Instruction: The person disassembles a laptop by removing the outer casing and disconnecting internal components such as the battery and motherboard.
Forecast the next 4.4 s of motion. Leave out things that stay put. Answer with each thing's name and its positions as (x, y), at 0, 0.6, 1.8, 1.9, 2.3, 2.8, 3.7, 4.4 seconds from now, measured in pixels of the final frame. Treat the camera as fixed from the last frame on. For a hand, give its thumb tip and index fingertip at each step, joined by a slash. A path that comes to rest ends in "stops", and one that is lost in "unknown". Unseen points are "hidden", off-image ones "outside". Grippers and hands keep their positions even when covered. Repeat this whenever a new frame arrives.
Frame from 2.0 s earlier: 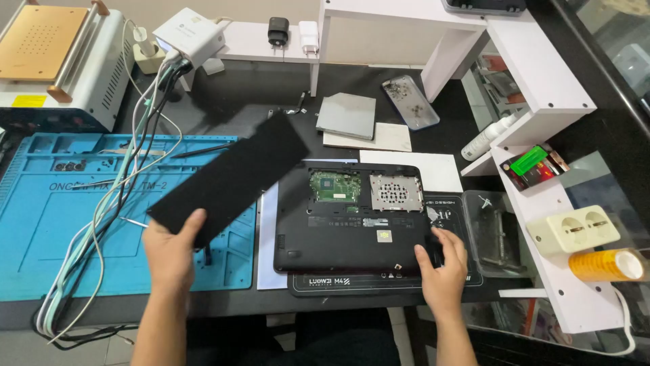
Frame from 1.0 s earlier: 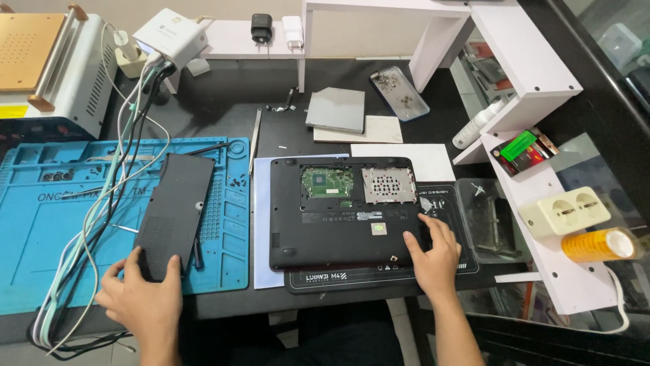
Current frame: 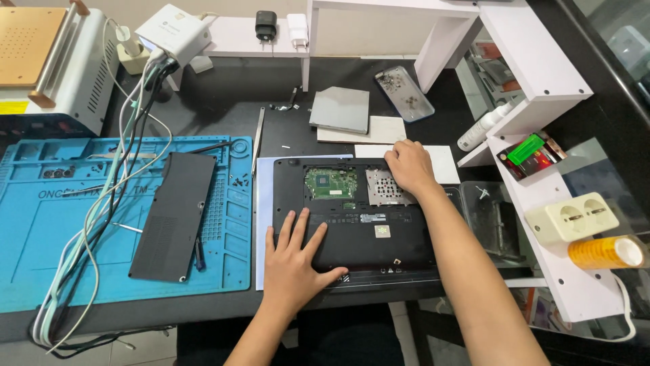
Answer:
black laptop bottom casing: (350, 215) (350, 216) (353, 217) (352, 217) (359, 213) (359, 196) (199, 204) (163, 193)
left hand: (344, 271)/(323, 226) (351, 271)/(322, 225) (350, 271)/(314, 230) (351, 273)/(314, 231) (344, 268)/(310, 229) (284, 230)/(276, 212) (132, 266)/(138, 243) (125, 275)/(121, 257)
right hand: (389, 153)/(395, 161) (384, 150)/(393, 160) (432, 200)/(432, 187) (438, 203)/(440, 184) (428, 222)/(422, 201) (424, 200)/(407, 147) (408, 239)/(386, 221) (389, 261)/(388, 257)

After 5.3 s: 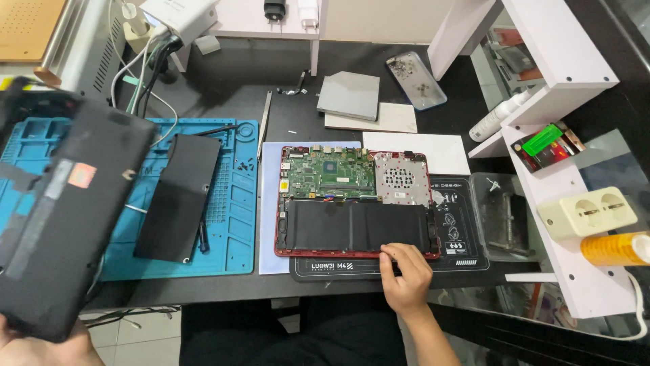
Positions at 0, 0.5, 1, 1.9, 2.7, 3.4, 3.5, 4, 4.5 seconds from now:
black laptop bottom casing: (97, 192) (61, 199) stops
dark-handled screwdriver: (202, 226) (202, 226) (204, 218) (257, 216) (312, 244) (302, 253) (314, 261) (423, 242) (442, 208)
small white wireless card: hidden hidden hidden (221, 196) hidden hidden hidden hidden (147, 206)
right hand: (384, 251)/(385, 247) (321, 267)/(326, 256) (201, 253)/(202, 232) (268, 229)/(274, 226) (323, 253)/(325, 241) (329, 267)/(331, 254) (337, 273)/(339, 260) (432, 261)/(438, 253) (450, 222)/(453, 215)

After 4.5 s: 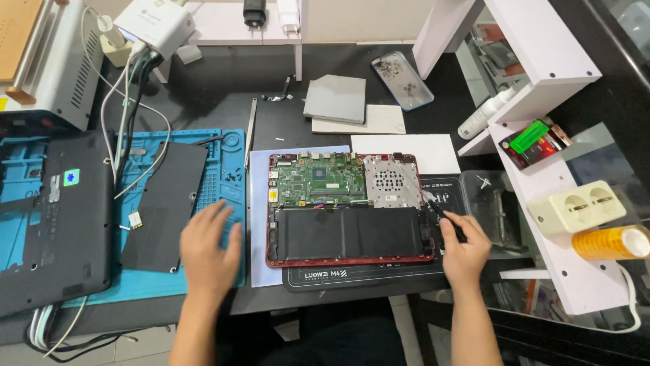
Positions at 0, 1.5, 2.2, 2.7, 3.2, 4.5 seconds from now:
dark-handled screwdriver: (435, 207) (406, 185) (404, 185) (404, 186) stops
left hand: (237, 226)/(227, 209) (289, 208)/(282, 184) stops
right hand: (444, 221)/(447, 214) (422, 203)/(422, 195) stops

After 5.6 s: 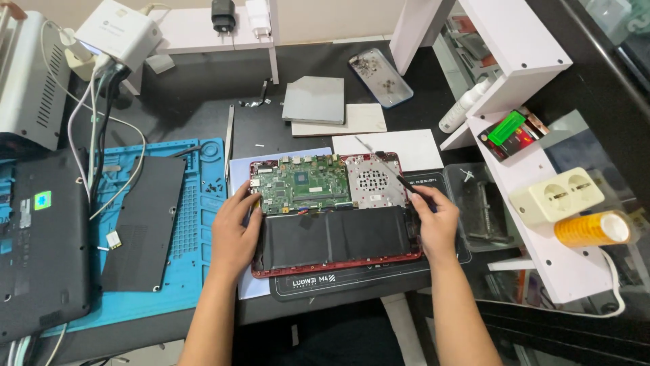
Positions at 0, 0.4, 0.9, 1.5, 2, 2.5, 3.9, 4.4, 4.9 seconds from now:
dark-handled screwdriver: (398, 176) (383, 167) (316, 156) (270, 140) (249, 136) (250, 137) (248, 138) (246, 146) (238, 146)
left hand: (259, 210)/(258, 195) (258, 215)/(255, 197) (254, 196)/(249, 180) (255, 197)/(249, 178) (254, 198)/(247, 180) (253, 199)/(246, 181) (244, 199)/(246, 184) stops
right hand: (412, 197)/(413, 189) (408, 175)/(406, 169) (330, 146)/(335, 149) (276, 131)/(276, 112) (243, 126)/(247, 108) (247, 123)/(252, 108) (244, 123)/(249, 109) (244, 134)/(247, 124) (228, 128)/(235, 121)

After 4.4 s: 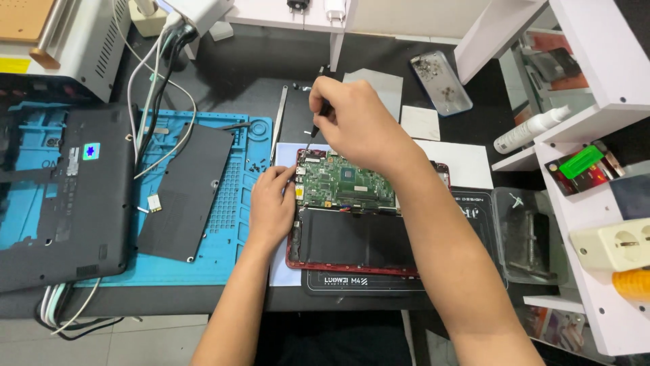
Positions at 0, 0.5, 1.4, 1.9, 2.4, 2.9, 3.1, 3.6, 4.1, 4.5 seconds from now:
dark-handled screwdriver: (316, 129) (306, 127) (300, 126) (302, 132) (305, 132) (305, 130) (311, 133) (321, 125) (341, 136) (368, 155)
right hand: (316, 116)/(321, 105) (299, 106)/(308, 100) (303, 110)/(309, 111) (309, 115)/(291, 101) (296, 117)/(298, 95) (303, 114)/(303, 93) (303, 124)/(305, 109) (329, 115)/(328, 109) (349, 130)/(353, 120) (391, 158)/(391, 149)

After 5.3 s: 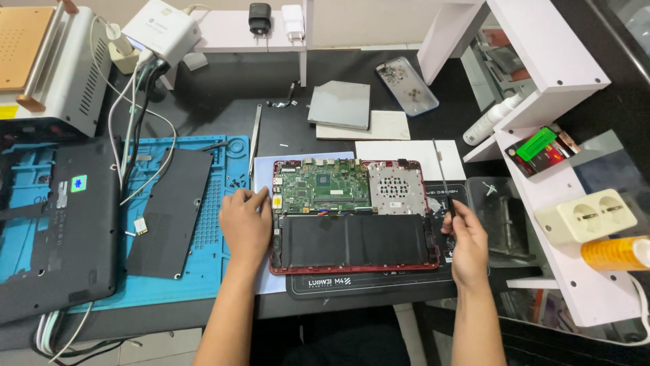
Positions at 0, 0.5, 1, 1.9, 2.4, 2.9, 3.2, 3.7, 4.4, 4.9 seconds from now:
dark-handled screwdriver: (447, 193) (438, 189) (432, 192) (432, 198) (432, 198) (432, 198) (432, 198) (432, 198) (435, 202) (466, 195)
left hand: (268, 200)/(267, 191) (267, 200)/(263, 194) (279, 238)/(273, 220) (325, 229)/(316, 213) (325, 229)/(316, 214) (326, 230)/(315, 215) (326, 230)/(316, 216) (324, 233)/(316, 216) (307, 250)/(300, 223) (281, 242)/(269, 222)
right hand: (455, 218)/(450, 204) (447, 208)/(451, 199) (441, 212)/(448, 206) (336, 222)/(335, 214) (334, 222)/(334, 214) (336, 217)/(334, 215) (336, 216)/(334, 215) (333, 218)/(334, 214) (444, 219)/(456, 213) (481, 206)/(485, 201)

